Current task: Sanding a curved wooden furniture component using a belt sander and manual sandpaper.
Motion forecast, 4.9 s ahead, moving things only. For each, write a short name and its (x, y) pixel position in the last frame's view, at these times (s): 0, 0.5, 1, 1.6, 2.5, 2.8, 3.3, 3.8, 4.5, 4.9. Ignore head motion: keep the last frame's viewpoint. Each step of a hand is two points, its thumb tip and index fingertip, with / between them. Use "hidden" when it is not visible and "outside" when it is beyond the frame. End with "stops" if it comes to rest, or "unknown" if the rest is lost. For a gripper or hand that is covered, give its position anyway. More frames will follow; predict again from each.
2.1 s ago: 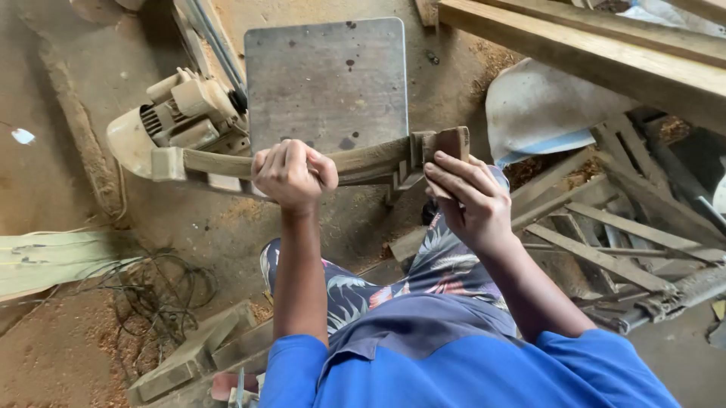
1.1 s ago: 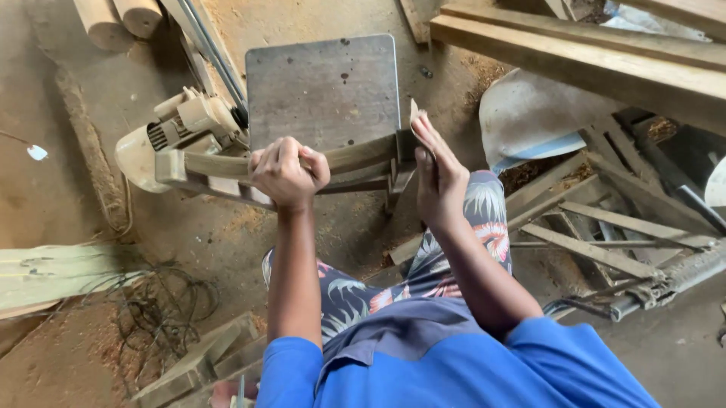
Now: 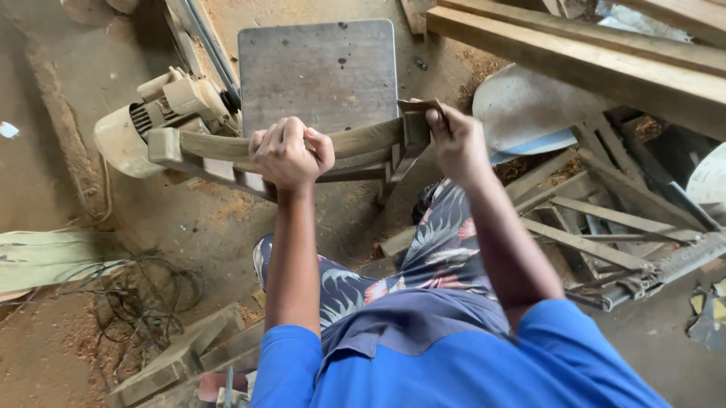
wooden chair with curved backrest: (319, 104) (312, 108) (306, 104) (315, 104) (317, 104) (316, 106) (311, 107) (312, 108) (319, 120) (324, 119)
piece of reddish-brown sandpaper: (422, 108) (410, 93) (413, 113) (417, 125) (410, 110) (435, 85) (413, 125) (447, 114) (379, 136) (223, 143)
left hand: (306, 129)/(304, 144) (313, 135)/(309, 144) (315, 132)/(311, 141) (314, 135)/(312, 144) (312, 133)/(309, 142) (312, 134)/(314, 145) (311, 138)/(310, 148) (313, 131)/(312, 140) (189, 146)/(148, 136) (166, 147)/(191, 126)
right hand: (425, 113)/(415, 119) (425, 126)/(422, 134) (418, 139)/(428, 143) (416, 158)/(423, 159) (403, 141)/(417, 148) (438, 83)/(425, 77) (428, 153)/(408, 141) (451, 131)/(444, 114) (383, 164)/(371, 149) (237, 179)/(217, 156)

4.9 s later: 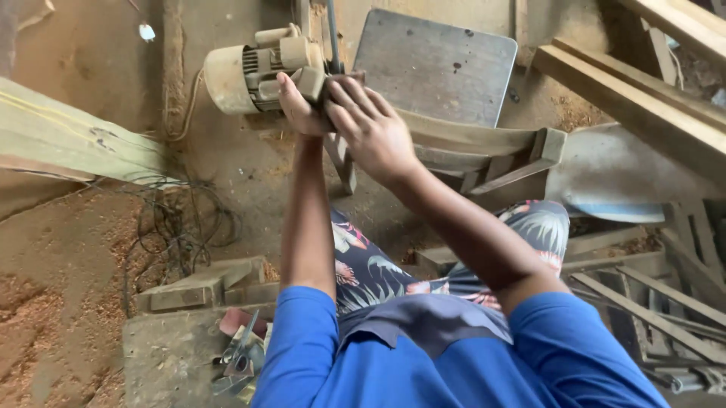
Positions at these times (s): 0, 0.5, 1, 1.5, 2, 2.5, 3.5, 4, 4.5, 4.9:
wooden chair with curved backrest: (422, 102) (424, 92) (416, 97) (416, 100) (421, 97) (422, 98) (427, 83) (443, 71) (446, 68) (442, 76)
piece of reddish-brown sandpaper: (340, 86) (373, 90) (477, 144) (459, 132) (336, 82) (450, 128) (565, 159) (549, 110) (541, 124) (543, 122)
left hand: (277, 79)/(304, 68) (274, 80)/(298, 67) (283, 84)/(306, 74) (287, 86)/(307, 75) (274, 85)/(300, 74) (282, 62)/(298, 68) (270, 62)/(293, 54) (481, 97)/(463, 109) (469, 95)/(458, 107) (463, 100)/(455, 111)
right hand: (338, 123)/(331, 96) (363, 114)/(359, 95) (471, 156)/(471, 143) (437, 155)/(431, 139) (325, 120)/(322, 103) (437, 153)/(424, 135) (598, 156)/(591, 149) (529, 77)/(568, 78) (531, 96)/(560, 104) (533, 95)/(557, 102)

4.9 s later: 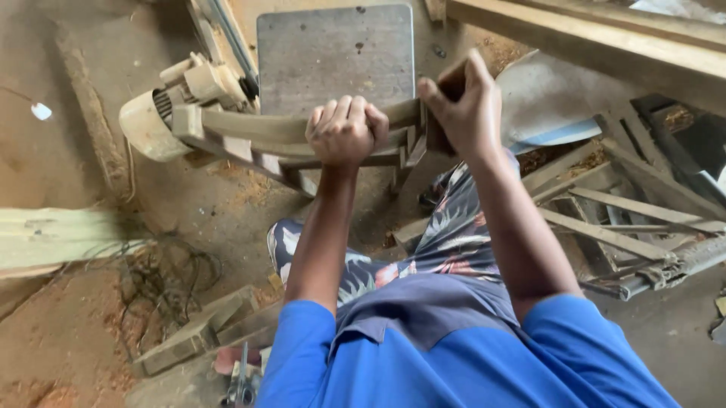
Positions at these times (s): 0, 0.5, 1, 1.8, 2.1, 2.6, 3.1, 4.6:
wooden chair with curved backrest: (334, 87) (335, 93) (334, 86) (326, 107) (330, 99) (321, 92) (326, 87) (325, 98)
piece of reddish-brown sandpaper: (445, 104) (434, 97) (429, 102) (441, 123) (420, 109) (422, 121) (410, 122) (409, 115)
left hand: (361, 106)/(361, 116) (364, 110)/(361, 121) (364, 104)/(358, 109) (342, 131)/(341, 139) (341, 129)/(340, 135) (335, 123)/(333, 134) (336, 122)/(334, 129) (331, 126)/(331, 133)
right hand: (427, 80)/(451, 82) (422, 68)/(441, 67) (411, 73)/(430, 74) (417, 97)/(418, 94) (390, 103)/(418, 90) (399, 111)/(412, 104) (399, 92)/(410, 101) (393, 99)/(417, 89)

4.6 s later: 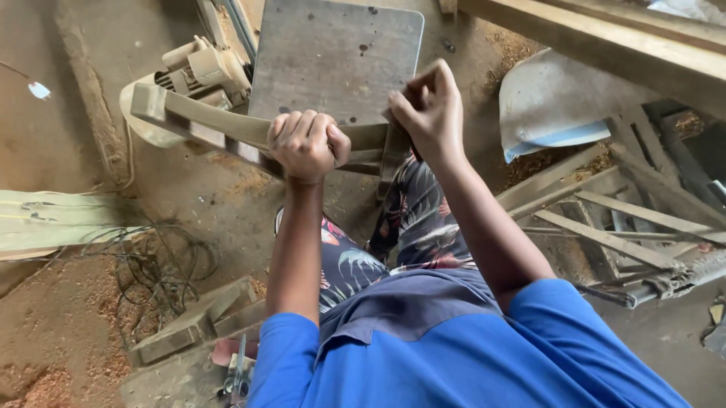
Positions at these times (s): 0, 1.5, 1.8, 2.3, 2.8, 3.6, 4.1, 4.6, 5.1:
piece of reddish-brown sandpaper: (408, 113) (405, 134) (394, 132) (405, 146) (414, 130) (378, 126) (400, 127) (396, 127) (376, 102)
left hand: (330, 122)/(330, 128) (328, 132)/(326, 140) (328, 134)/(327, 140) (209, 99)/(206, 124) (208, 113)/(236, 127) (200, 121)/(232, 129) (200, 113)/(234, 123) (210, 123)/(241, 132) (194, 112)/(222, 119)
right hand: (393, 96)/(418, 87) (386, 114)/(398, 111) (376, 114)/(395, 112) (376, 147)/(391, 116) (390, 121)/(402, 112) (388, 92)/(398, 99) (389, 120)/(395, 109) (403, 101)/(401, 73) (381, 79)/(370, 46)

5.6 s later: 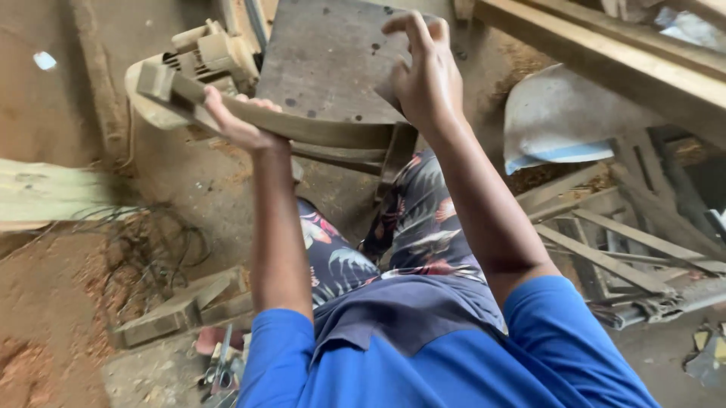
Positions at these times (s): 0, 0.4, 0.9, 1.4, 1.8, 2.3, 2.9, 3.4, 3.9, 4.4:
wooden chair with curved backrest: (334, 86) (336, 88) (335, 96) (309, 110) (302, 100) (309, 101) (305, 100) (308, 103) (318, 98) (317, 96)
piece of reddish-brown sandpaper: (389, 91) (410, 90) (450, 86) (392, 154) hidden hidden hidden (422, 153) (418, 153) (415, 154)
left hand: (205, 93)/(229, 97) (201, 96)/(234, 104) (205, 105)/(233, 111) (207, 99)/(233, 95) (208, 103)/(234, 110) (219, 103)/(245, 111) (228, 98)/(252, 101) (232, 107)/(253, 119) (218, 113)/(248, 123) (211, 102)/(243, 123)
right hand: (406, 72)/(391, 31) (406, 66)/(409, 28) (421, 60)/(454, 42) (387, 170)/(371, 142) (389, 156)/(397, 156) (391, 120)/(418, 100) (421, 123)/(423, 129) (444, 144)/(421, 142) (427, 141)/(406, 140) (394, 154)/(393, 143)

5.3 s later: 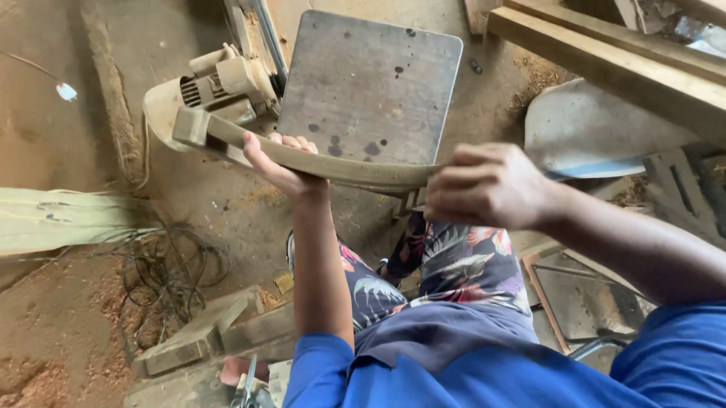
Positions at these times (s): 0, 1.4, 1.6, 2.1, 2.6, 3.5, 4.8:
wooden chair with curved backrest: (356, 122) (355, 123) (356, 121) (374, 121) (375, 121) (369, 121) (380, 120)
piece of reddish-brown sandpaper: hidden (447, 180) (455, 175) (492, 171) (429, 190) (432, 187) hidden
left hand: (242, 136)/(274, 154) (243, 130)/(274, 146) (239, 128)/(271, 142) (238, 128)/(272, 146) (217, 119)/(253, 135) (238, 101)/(230, 131) (367, 191)/(369, 181)
right hand: (426, 208)/(441, 206) (448, 187)/(456, 188) (441, 203)/(441, 203) (506, 176)/(501, 140) (438, 194)/(434, 175) (432, 195)/(417, 143) (360, 130)/(354, 108)

